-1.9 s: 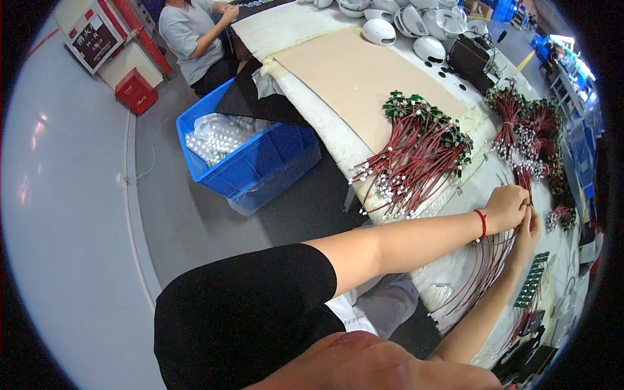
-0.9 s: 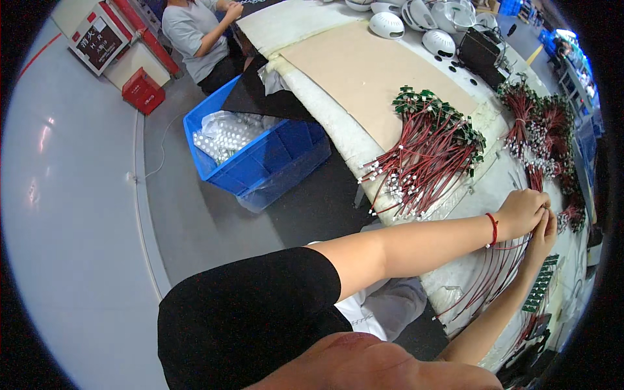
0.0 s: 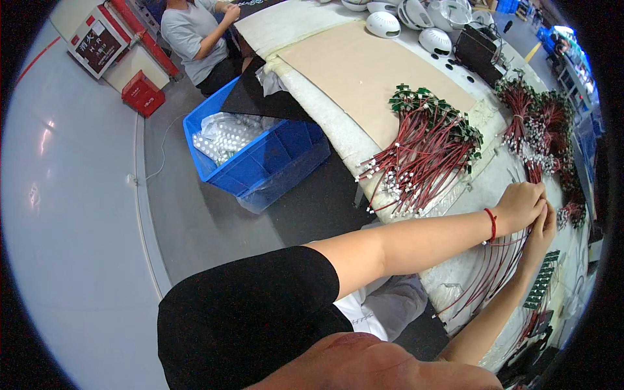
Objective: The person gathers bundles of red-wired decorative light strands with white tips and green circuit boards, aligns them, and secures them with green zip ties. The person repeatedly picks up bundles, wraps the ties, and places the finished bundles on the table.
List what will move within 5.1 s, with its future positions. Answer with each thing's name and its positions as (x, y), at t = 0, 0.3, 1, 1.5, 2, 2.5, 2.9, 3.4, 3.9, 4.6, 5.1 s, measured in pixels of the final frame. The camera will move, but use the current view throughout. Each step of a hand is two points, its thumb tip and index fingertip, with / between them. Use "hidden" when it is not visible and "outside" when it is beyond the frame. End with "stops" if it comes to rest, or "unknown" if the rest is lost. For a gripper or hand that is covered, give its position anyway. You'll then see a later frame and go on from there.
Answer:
bunch of red wires with small green boards: (507, 253) (507, 255) (509, 253) (511, 251) (509, 245) (509, 246) (506, 244) (511, 227) (509, 231) (505, 232) (503, 230)
thin green strip: hidden hidden hidden hidden hidden hidden hidden hidden (543, 197) (539, 191) (532, 189)
left hand: (541, 201)/(538, 199) (541, 201)/(539, 199) (544, 204)/(543, 201) (549, 207)/(552, 204) (547, 201)/(549, 197) (547, 204)/(547, 200) (545, 207)/(547, 200) (533, 200)/(536, 195) (533, 202)/(534, 197) (530, 196)/(531, 193) (519, 195)/(520, 192)
right hand: (543, 208)/(541, 200) (544, 208)/(541, 199) (548, 207)/(546, 199) (553, 208)/(553, 200) (551, 206)/(551, 197) (550, 207)/(552, 201) (548, 204)/(549, 203) (549, 204)/(548, 202) (545, 203)/(545, 202) (533, 195)/(533, 198) (526, 199)/(527, 197)

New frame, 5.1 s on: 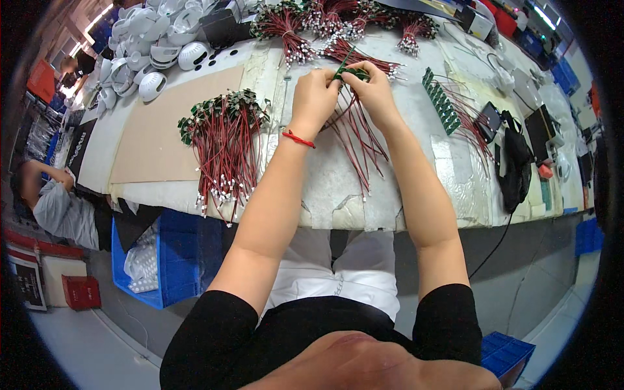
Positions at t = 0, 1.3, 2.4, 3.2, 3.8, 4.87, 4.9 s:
bunch of red wires with small green boards: (355, 117) (360, 130) (375, 118) (373, 121) (368, 130) (372, 124) (364, 126)
thin green strip: (342, 65) (347, 65) (351, 60) (354, 57) hidden (155, 124) (160, 119)
left hand: (336, 81)/(337, 78) (339, 87)/(338, 85) (348, 90)/(343, 88) (346, 81)/(345, 84) (344, 75)/(345, 77) (168, 139)/(172, 135) (171, 137)/(175, 134)
right hand: (345, 76)/(347, 74) (344, 83)/(353, 76) (353, 88)/(350, 83) (351, 88)/(351, 84) (353, 85)/(355, 81) (336, 74)/(330, 75) (328, 75)/(322, 76)

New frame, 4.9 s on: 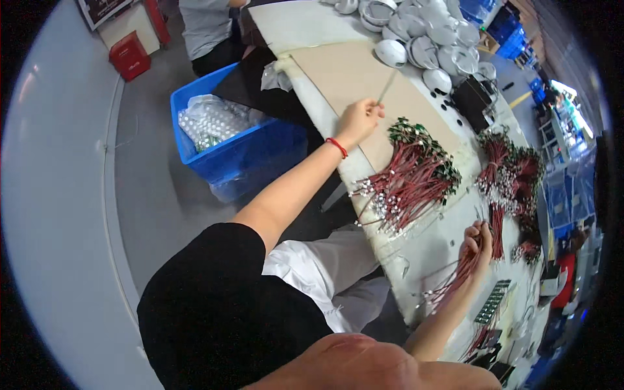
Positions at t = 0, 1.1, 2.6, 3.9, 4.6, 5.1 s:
bunch of red wires with small green boards: (464, 268) (420, 182) hidden hidden hidden hidden
thin green strip: (387, 88) (391, 88) (384, 85) (387, 85) (324, 81) (208, 112)
left hand: (377, 108)/(380, 108) (379, 111)/(381, 112) (373, 111)/(377, 111) (376, 111)/(378, 112) (329, 107)/(333, 103) (220, 120)/(218, 120)
right hand: (487, 225)/(484, 220) (438, 156)/(437, 142) (438, 157)/(438, 149) (467, 183)/(477, 169) (460, 227)/(464, 221) (460, 231)/(465, 223)

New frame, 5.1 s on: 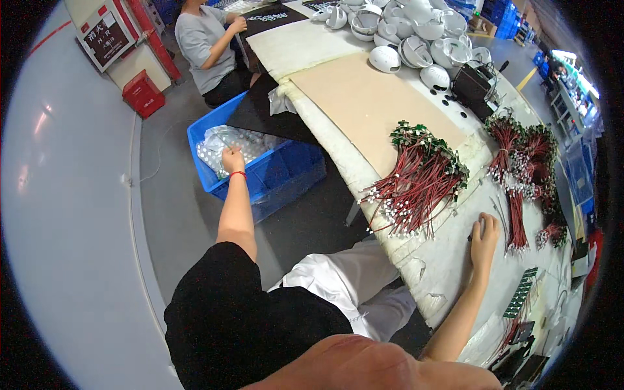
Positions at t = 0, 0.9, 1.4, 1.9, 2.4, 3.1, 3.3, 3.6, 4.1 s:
green circuit board panel with red wires: (521, 293) (521, 293) (521, 293) (521, 293) (521, 293) (522, 295) (541, 274) (520, 230) (492, 199)
left hand: (236, 149)/(233, 149) (236, 163)/(231, 168) (356, 111)/(366, 104) (519, 263)/(523, 262) (495, 216)/(499, 213) (497, 229)/(500, 225) (506, 237)/(506, 232) (516, 205)/(518, 220) (485, 165)/(490, 173)
right hand: (479, 224)/(483, 216) (478, 223)/(483, 215) (476, 217)/(481, 211) (512, 241)/(513, 232) (513, 263)/(515, 263) (527, 281)/(528, 280) (537, 262)/(541, 258) (506, 227)/(513, 219) (534, 256)/(534, 242)

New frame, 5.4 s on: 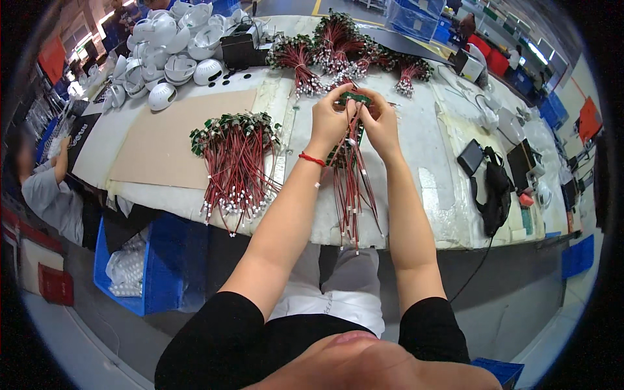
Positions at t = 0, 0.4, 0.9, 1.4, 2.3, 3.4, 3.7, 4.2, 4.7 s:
green circuit board panel with red wires: (348, 142) (354, 141) (360, 149) (337, 141) (338, 142) (333, 130) stops
left hand: (352, 102)/(351, 89) (351, 100)/(353, 85) (355, 100)/(357, 91) (331, 90)/(333, 83) (341, 102)/(348, 97) (360, 100)/(358, 102) (362, 104)/(360, 101) (360, 103)/(358, 104) (353, 99)/(351, 98)
right hand: (359, 104)/(359, 91) (365, 102)/(367, 94) (367, 101)/(371, 96) (372, 100)/(374, 94) (381, 101)/(380, 95) (380, 104)/(386, 93) (376, 101)/(378, 95) (375, 102)/(377, 100) (370, 103)/(369, 100)

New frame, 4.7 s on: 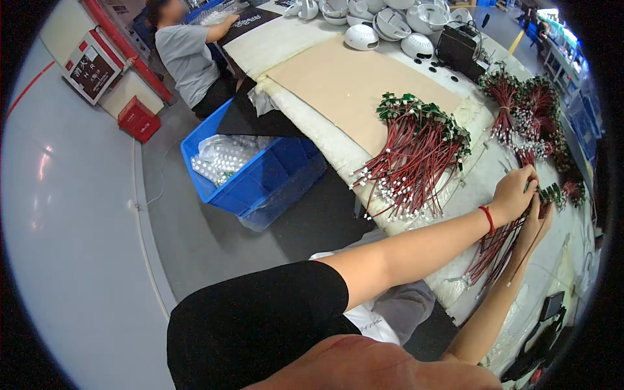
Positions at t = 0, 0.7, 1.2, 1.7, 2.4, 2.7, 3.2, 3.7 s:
right hand: (538, 195)/(539, 190) (534, 194)/(541, 189) (529, 201)/(540, 194) (536, 201)/(552, 197) (529, 215)/(531, 209) (521, 216)/(524, 212) (535, 198)/(539, 196) (532, 195)/(536, 189)

